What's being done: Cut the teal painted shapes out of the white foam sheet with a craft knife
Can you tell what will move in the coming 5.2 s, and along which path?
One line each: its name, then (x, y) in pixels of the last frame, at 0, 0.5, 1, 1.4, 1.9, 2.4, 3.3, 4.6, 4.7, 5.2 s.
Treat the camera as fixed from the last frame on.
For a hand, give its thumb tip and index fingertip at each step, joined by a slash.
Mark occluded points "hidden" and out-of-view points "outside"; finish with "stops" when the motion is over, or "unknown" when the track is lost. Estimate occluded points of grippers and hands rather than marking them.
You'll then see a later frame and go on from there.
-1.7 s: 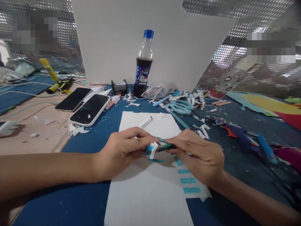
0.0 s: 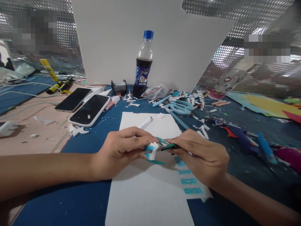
teal and white foam piece: (152, 149) (151, 149) (151, 146) (152, 149) (153, 150) (151, 144) (153, 148) (147, 137) (147, 137) (149, 140)
green-handled craft knife: (167, 148) (167, 145) (167, 143) (168, 144) (168, 144) (183, 127) (176, 135) (179, 135) (174, 138) (167, 144)
left hand: (145, 149)/(161, 144) (147, 149)/(164, 140) (146, 149)/(163, 138) (148, 150)/(164, 141) (146, 148)/(163, 143) (148, 146)/(154, 133) (140, 142)/(160, 135) (147, 143)/(148, 127) (149, 143)/(150, 127) (153, 151)/(150, 132)
right hand: (172, 147)/(167, 140) (171, 145)/(168, 139) (173, 143)/(169, 137) (172, 144)/(169, 137) (172, 144)/(168, 139) (180, 122)/(177, 134) (164, 147)/(156, 147) (174, 138)/(167, 136) (177, 142)/(165, 139) (174, 144)/(166, 146)

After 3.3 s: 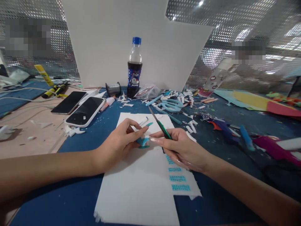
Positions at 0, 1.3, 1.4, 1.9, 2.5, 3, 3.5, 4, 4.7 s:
teal and white foam piece: (143, 141) (139, 132) (139, 132) (139, 134) (140, 135) (141, 137) (139, 136) (140, 138) (141, 141)
green-handled craft knife: (163, 128) (165, 128) (162, 131) (156, 137) (156, 138) (155, 140) (157, 139) (156, 141) (152, 143)
left hand: (132, 137)/(149, 129) (138, 137)/(140, 124) (139, 137)/(141, 123) (143, 143)/(141, 127) (143, 143)/(141, 127) (142, 145)/(142, 126) (141, 141)/(141, 126) (141, 142)/(143, 127) (142, 146)/(147, 132)
right hand: (152, 138)/(147, 140) (161, 131)/(156, 130) (163, 134)/(154, 132) (161, 136)/(156, 139) (160, 137)/(155, 140) (158, 137)/(155, 141) (161, 137)/(157, 141) (159, 139)/(155, 142) (156, 140)/(153, 143)

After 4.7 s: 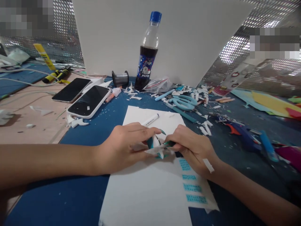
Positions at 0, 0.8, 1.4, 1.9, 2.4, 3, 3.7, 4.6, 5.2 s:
green-handled craft knife: (166, 145) (171, 146) (170, 147) (172, 144) (170, 146) (168, 147) stops
left hand: (156, 149)/(162, 133) (156, 149)/(156, 129) (157, 146)/(160, 129) (156, 148)/(159, 128) (155, 147)/(160, 130) (152, 143)/(162, 131) (151, 146)/(165, 135) (159, 155)/(163, 130) (155, 150)/(160, 131)
right hand: (172, 143)/(166, 145) (180, 146)/(170, 147) (175, 144)/(169, 148) (178, 144)/(171, 145) (177, 145)/(170, 147) (174, 143)/(168, 148) (173, 145)/(169, 150) (172, 144)/(167, 148) (174, 147)/(167, 149)

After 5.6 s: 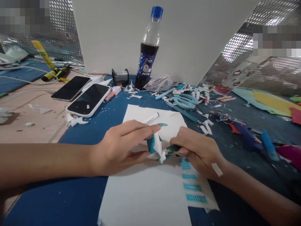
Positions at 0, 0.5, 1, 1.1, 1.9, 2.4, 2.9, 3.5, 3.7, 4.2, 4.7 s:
green-handled craft knife: (172, 149) (179, 150) (175, 150) (174, 150) (171, 150) (171, 148) (170, 147) (173, 149) (172, 148) (172, 147) (169, 147)
left hand: (156, 150)/(159, 131) (159, 153)/(158, 129) (161, 154)/(154, 128) (161, 152)/(154, 129) (157, 149)/(158, 130) (158, 149)/(156, 130) stops
right hand: (177, 148)/(170, 149) (187, 149)/(176, 148) (182, 149)/(174, 152) (182, 148)/(173, 151) (177, 147)/(170, 150) (178, 147)/(171, 149) (177, 147)/(170, 149) (179, 147)/(173, 151) (178, 147)/(172, 149) (177, 146)/(172, 149) (173, 145)/(168, 148)

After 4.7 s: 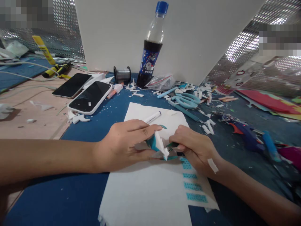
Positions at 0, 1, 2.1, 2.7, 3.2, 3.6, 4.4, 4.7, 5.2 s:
teal and white foam piece: (159, 144) (160, 146) (157, 147) (160, 148) (160, 151) (160, 152) (161, 154) (160, 155) (160, 158)
green-handled craft knife: (172, 146) (172, 147) (174, 149) (173, 150) (170, 152) (172, 152) (171, 153) stops
left hand: (162, 150)/(160, 131) (165, 153)/(162, 132) (161, 149)/(159, 132) (163, 154)/(159, 134) (160, 151)/(161, 137) (162, 156)/(160, 138) (162, 157)/(160, 138) (162, 158)/(161, 142) (162, 160)/(161, 141)
right hand: (177, 144)/(171, 147) (175, 143)/(170, 148) (178, 143)/(173, 149) (180, 147)/(173, 151) (172, 146)/(168, 153) (178, 147)/(173, 153) (175, 145)/(173, 154) (178, 149)/(174, 155) unknown

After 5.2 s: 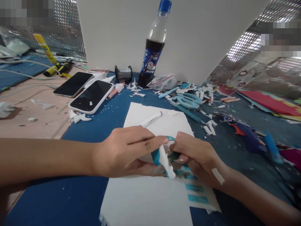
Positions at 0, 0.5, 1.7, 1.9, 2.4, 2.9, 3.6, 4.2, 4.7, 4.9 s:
teal and white foam piece: (163, 159) (162, 159) (163, 159) (164, 158) (160, 153) (160, 145) (159, 145) (162, 140) (168, 144) (167, 143)
green-handled craft knife: (173, 155) (172, 156) (172, 156) (173, 157) (178, 158) (188, 129) (179, 138) (179, 131) (183, 131) (182, 132)
left hand: (164, 161)/(163, 142) (159, 160)/(163, 142) (166, 166)/(165, 143) (168, 170)/(164, 144) (168, 160)/(163, 140) (166, 153)/(165, 130) (163, 150)/(164, 132) (161, 142)/(164, 128) (165, 147)/(171, 130) (167, 152)/(169, 131)

